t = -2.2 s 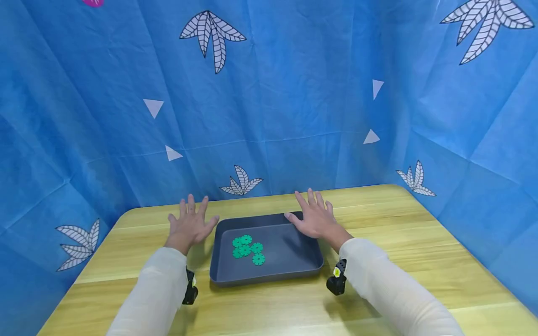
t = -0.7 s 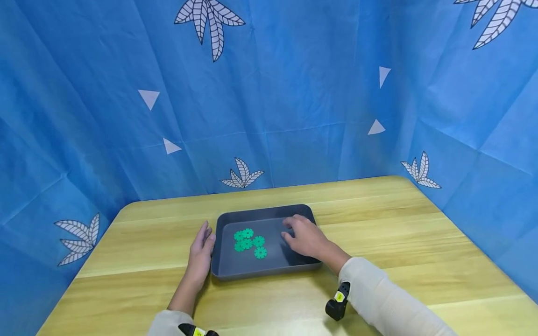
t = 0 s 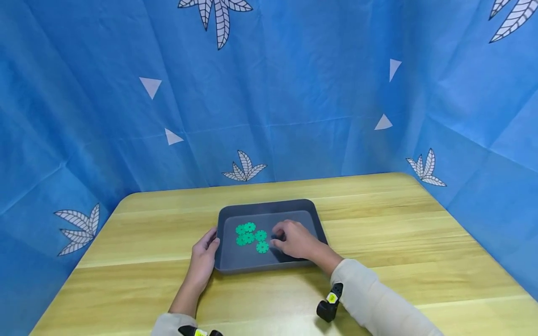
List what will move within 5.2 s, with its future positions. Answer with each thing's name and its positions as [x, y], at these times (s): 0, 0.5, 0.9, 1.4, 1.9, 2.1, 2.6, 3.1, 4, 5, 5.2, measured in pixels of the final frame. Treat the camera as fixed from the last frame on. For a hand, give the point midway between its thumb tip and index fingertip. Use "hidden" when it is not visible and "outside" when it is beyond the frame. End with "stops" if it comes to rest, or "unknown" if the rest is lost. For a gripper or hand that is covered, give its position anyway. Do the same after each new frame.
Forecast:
green snowflake disc: [262, 247] [262, 247] [262, 247] [262, 247] [262, 246] [263, 246] [266, 244] [268, 250] [260, 286] [261, 303] [261, 303]
right hand: [273, 236] [266, 244] [265, 245] [265, 246] [265, 245] [265, 245] [269, 243] [270, 250] [264, 287] [264, 303] [264, 303]

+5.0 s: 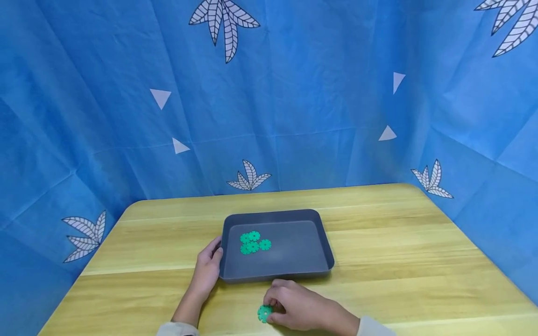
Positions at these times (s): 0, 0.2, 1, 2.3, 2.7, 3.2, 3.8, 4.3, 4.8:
right hand: [268, 314] [268, 314] [263, 299] [271, 252] [272, 245] stops

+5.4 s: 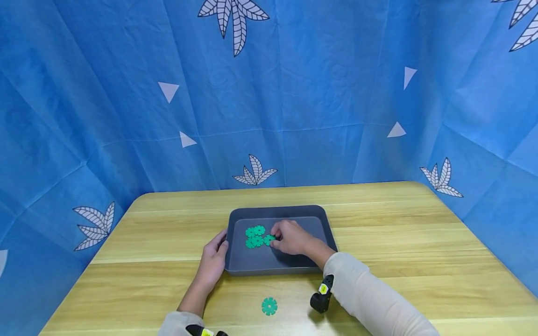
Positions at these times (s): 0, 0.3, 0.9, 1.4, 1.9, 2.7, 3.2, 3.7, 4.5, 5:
green snowflake disc: [269, 240] [270, 241] [272, 242] [270, 245] [271, 263] [272, 299] [270, 304] stops
right hand: [273, 239] [273, 239] [275, 241] [274, 244] [274, 263] [275, 300] [273, 306] stops

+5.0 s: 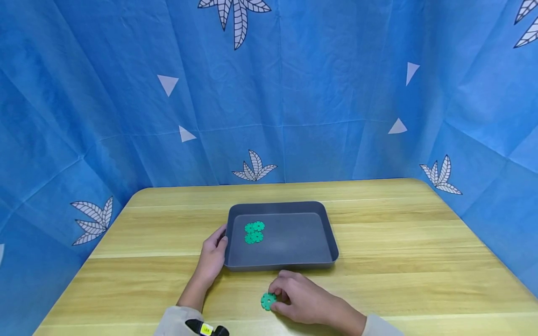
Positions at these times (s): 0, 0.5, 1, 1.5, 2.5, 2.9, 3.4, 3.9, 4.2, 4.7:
right hand: [272, 303] [272, 302] [271, 299] [274, 280] [263, 241] [261, 235] stops

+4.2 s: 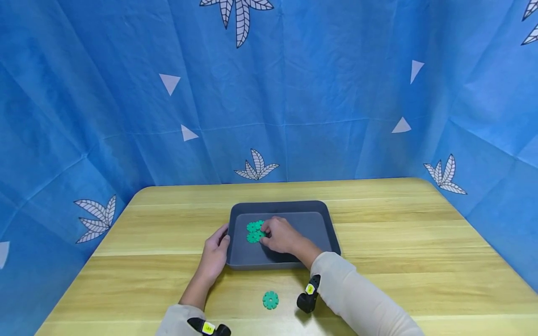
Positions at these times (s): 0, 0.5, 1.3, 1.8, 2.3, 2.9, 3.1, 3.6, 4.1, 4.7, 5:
green snowflake disc: [259, 235] [260, 235] [270, 243] [275, 246] [275, 248] [270, 284] [271, 297] stops
right hand: [263, 234] [263, 234] [272, 242] [278, 247] [278, 249] [273, 286] [274, 300] [275, 303] [274, 301] [275, 300] [274, 295]

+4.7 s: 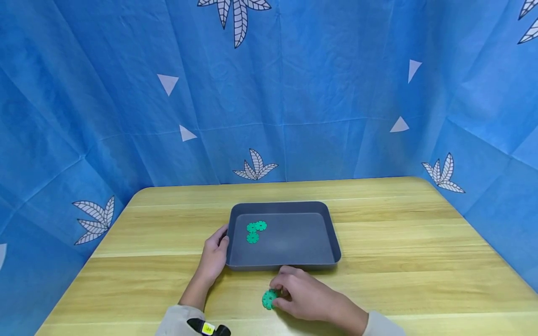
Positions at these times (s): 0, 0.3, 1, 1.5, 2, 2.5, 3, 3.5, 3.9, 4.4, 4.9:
right hand: [274, 299] [273, 295] [274, 293] [272, 282] [270, 258] [270, 239] [268, 225] [265, 219] [261, 221] stops

